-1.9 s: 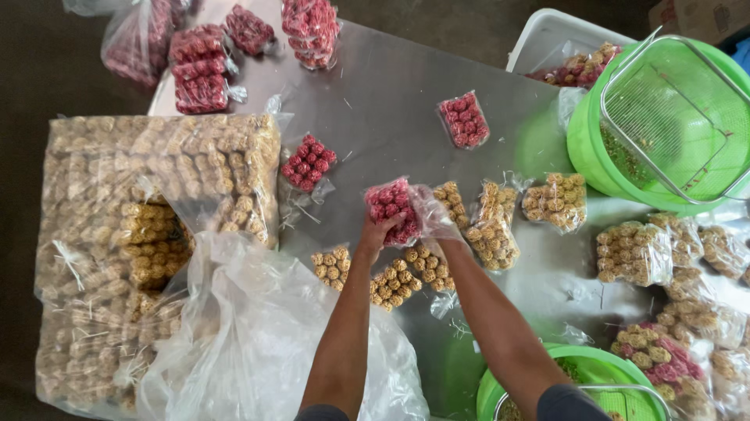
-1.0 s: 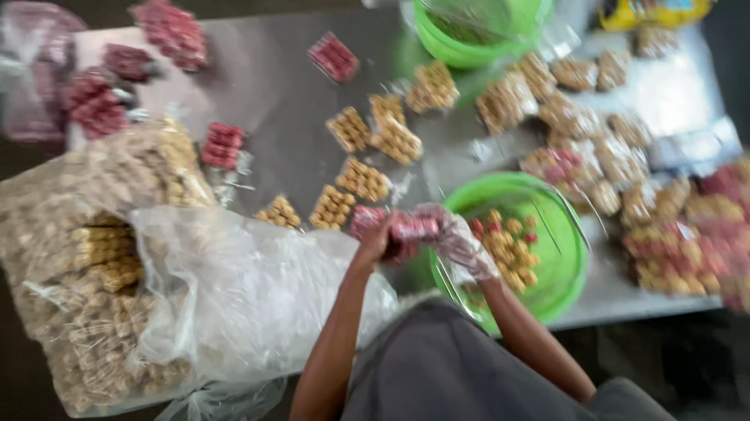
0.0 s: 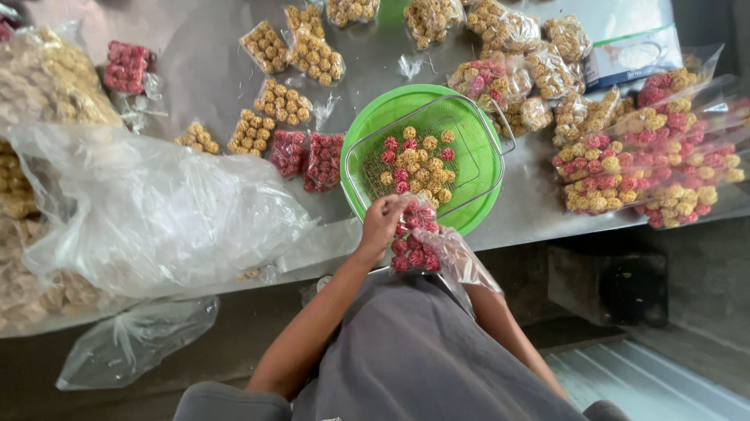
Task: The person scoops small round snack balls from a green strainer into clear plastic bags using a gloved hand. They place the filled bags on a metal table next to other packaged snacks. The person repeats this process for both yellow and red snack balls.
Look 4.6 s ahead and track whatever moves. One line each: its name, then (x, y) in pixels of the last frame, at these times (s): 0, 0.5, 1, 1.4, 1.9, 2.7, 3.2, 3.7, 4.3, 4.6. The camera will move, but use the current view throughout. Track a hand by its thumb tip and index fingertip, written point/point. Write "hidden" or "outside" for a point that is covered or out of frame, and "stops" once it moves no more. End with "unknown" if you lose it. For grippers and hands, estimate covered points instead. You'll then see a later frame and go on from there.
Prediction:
small packet of red snack balls: (414, 240) (419, 212) (414, 213) (428, 224) (380, 240) hidden hidden hidden hidden hidden
large translucent plastic bag: (164, 213) (164, 213) (164, 213) (164, 213) (164, 213) (197, 221) (193, 240) (167, 238) outside (2, 170)
left hand: (408, 204)/(406, 205) (412, 229)/(416, 227) (409, 242)/(416, 241) (412, 251)/(418, 251) (371, 250)/(379, 239) (124, 227)/(129, 230) (125, 227)/(96, 230) (160, 248)/(140, 250) outside (119, 218)/(95, 226)
right hand: (421, 232)/(413, 233) (429, 227)/(422, 226) (415, 225)/(409, 229) (432, 210)/(423, 210) (397, 199)/(397, 198) (352, 198)/(354, 194) (339, 207)/(344, 197) (306, 246)/(305, 245) (193, 178)/(208, 151) (275, 219)/(282, 203)

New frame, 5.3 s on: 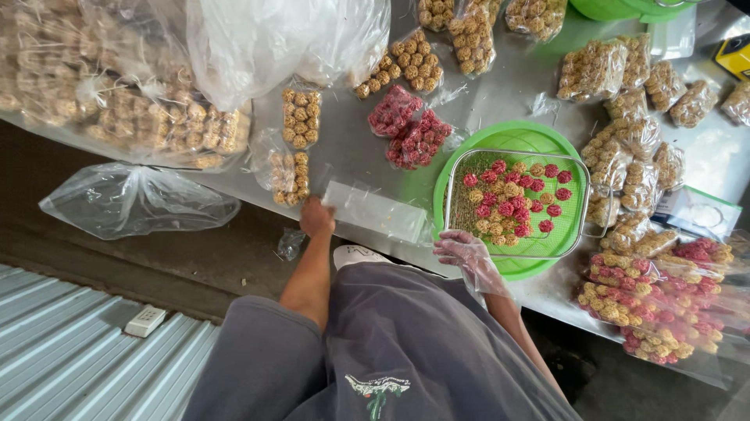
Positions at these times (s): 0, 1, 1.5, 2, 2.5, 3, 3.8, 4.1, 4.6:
clear plastic packaging bag: (375, 212) (428, 161) (465, 221) (476, 206) (485, 212) (490, 227) (498, 218) (475, 190) (457, 204)
left hand: (335, 209)/(317, 202) (374, 152)/(357, 152) (472, 198)/(480, 188) (500, 209)/(505, 187) (535, 225)/(541, 199) (520, 218)/(531, 218) (488, 217)/(525, 178) (499, 252)/(546, 221) (475, 244)/(502, 198)
right hand: (446, 243)/(443, 237) (461, 181)/(454, 170) (534, 239)/(537, 221) (560, 234)/(555, 223) (549, 238)/(542, 236) (563, 260)/(550, 249) (577, 231)/(585, 240) (510, 223)/(513, 205) (525, 234)/(512, 217)

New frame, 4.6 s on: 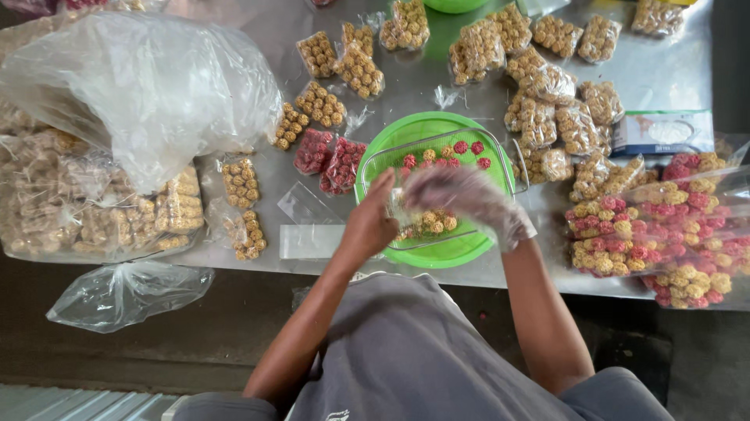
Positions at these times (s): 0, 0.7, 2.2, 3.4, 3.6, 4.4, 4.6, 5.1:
clear plastic packaging bag: (404, 201) (407, 194) (415, 199) (405, 195) (402, 197) (395, 177) (394, 189) (406, 194)
loose red and yellow snack balls: (436, 193) (443, 182) (423, 184) (412, 180) (404, 189) (399, 183) (404, 197) (418, 192)
left hand: (394, 221)/(396, 174) (403, 232)/(385, 168) (416, 229)/(402, 166) (381, 213)/(388, 173) (382, 217)/(386, 179) (378, 195)/(383, 149) (386, 198)/(381, 158) (406, 215)/(393, 170)
right hand: (436, 198)/(426, 190) (414, 203)/(417, 168) (430, 205)/(432, 163) (410, 203)/(411, 168) (394, 212)/(394, 169) (375, 222)/(371, 209) (403, 239)/(397, 212) (429, 180)/(426, 165)

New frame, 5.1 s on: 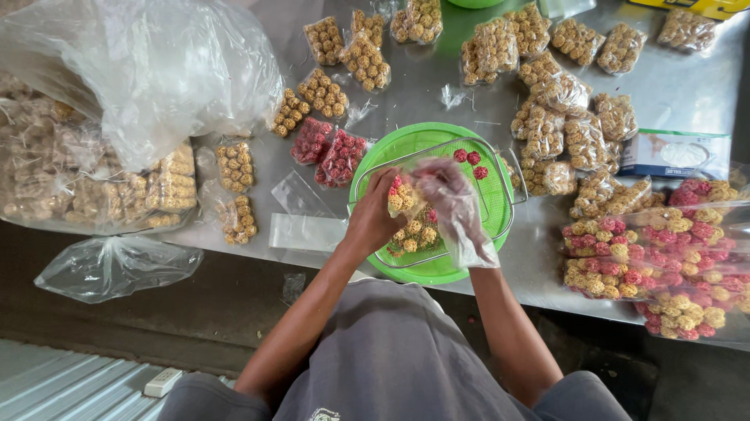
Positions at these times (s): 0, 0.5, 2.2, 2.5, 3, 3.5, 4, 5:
clear plastic packaging bag: (404, 196) (405, 196) (403, 198) (413, 202) (406, 187) (416, 191) (416, 195) (415, 183)
loose red and yellow snack balls: (412, 205) (412, 198) (404, 203) (411, 207) (399, 189) (408, 192) (414, 197) (408, 183)
left hand: (403, 218)/(393, 171) (384, 216)/(391, 183) (387, 212)/(388, 169) (399, 222)/(402, 177) (394, 197)/(397, 154) (394, 204)/(400, 165) (404, 216)/(404, 172) (393, 210)/(400, 152)
right hand: (429, 186)/(428, 170) (421, 237)/(441, 198) (418, 219)/(421, 206) (451, 192)/(456, 184) (423, 189)/(442, 169) (392, 242)/(391, 220) (453, 189)/(464, 166) (374, 227)/(377, 207)

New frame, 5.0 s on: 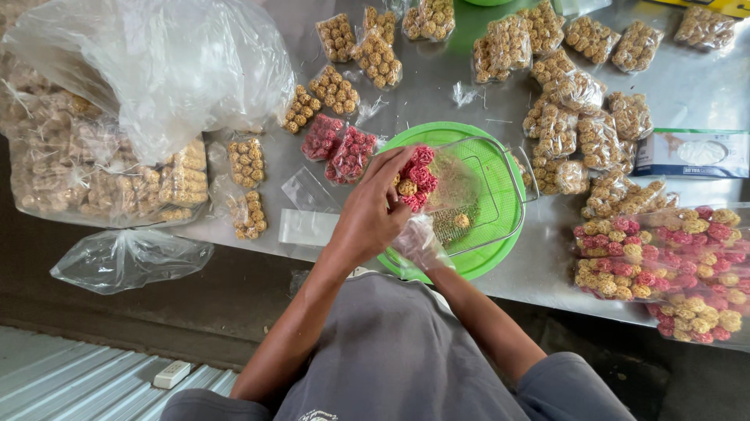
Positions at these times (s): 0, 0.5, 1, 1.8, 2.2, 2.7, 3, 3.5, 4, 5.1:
small packet of red snack balls: (350, 154) (350, 154) (350, 154) (350, 154) (350, 154) (350, 154) (350, 154) (350, 154) (338, 156) (309, 131)
clear plastic packaging bag: (424, 180) (417, 183) (422, 186) (419, 189) (420, 187) (453, 191) (584, 144) (667, 84) (638, 107) (638, 107)
small packet of yellow snack balls: (377, 60) (377, 60) (377, 60) (377, 60) (377, 60) (377, 60) (377, 60) (377, 60) (377, 60) (350, 75)
loose red and yellow snack balls: (416, 180) (418, 186) (415, 188) (412, 190) (417, 187) (452, 191) (583, 144) (667, 84) (638, 107) (638, 107)
left hand: (402, 207)/(409, 148) (404, 212)/(402, 167) (403, 212)/(401, 164) (402, 209)/(397, 162) (411, 212)/(408, 164) (410, 186)/(404, 177) (386, 191)/(375, 209) (343, 226)/(339, 224) (341, 185)/(335, 184) (300, 154)/(300, 150)
right hand: (380, 224)/(383, 204) (460, 196)/(471, 175) (481, 188)/(481, 188) (413, 243)/(416, 243) (434, 186)/(436, 170) (483, 192)/(484, 177) (665, 109)/(657, 118) (642, 91)/(643, 98) (562, 111)/(565, 113) (359, 96)/(363, 97)

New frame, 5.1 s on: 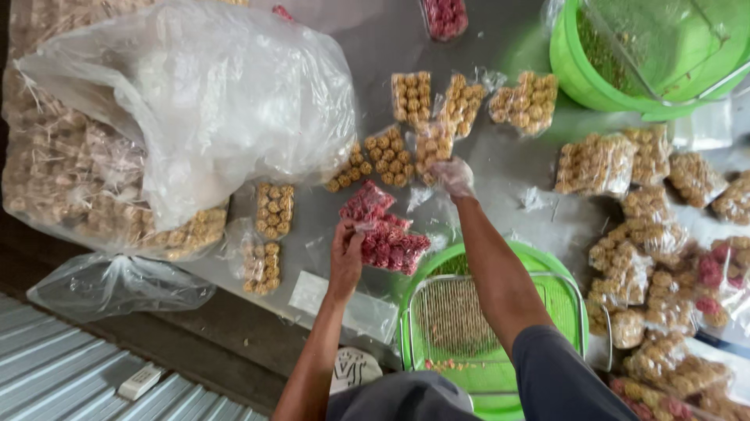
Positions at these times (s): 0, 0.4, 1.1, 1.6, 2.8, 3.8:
small packet of red snack balls: (393, 247) (413, 302) (462, 369) (476, 374) (533, 371) (544, 410)
small packet of yellow snack balls: (434, 149) (486, 219) (514, 362) (494, 342) (494, 379) (519, 397)
left hand: (359, 235)/(361, 230) (406, 260)/(406, 252) (489, 337)/(474, 319) (473, 333)/(459, 327) (475, 355)/(444, 331) (492, 377)/(497, 373)
right hand: (430, 164)/(432, 162) (494, 219)/(499, 214) (539, 337)/(525, 327) (501, 367)/(490, 363) (588, 394)/(577, 386) outside/(582, 400)

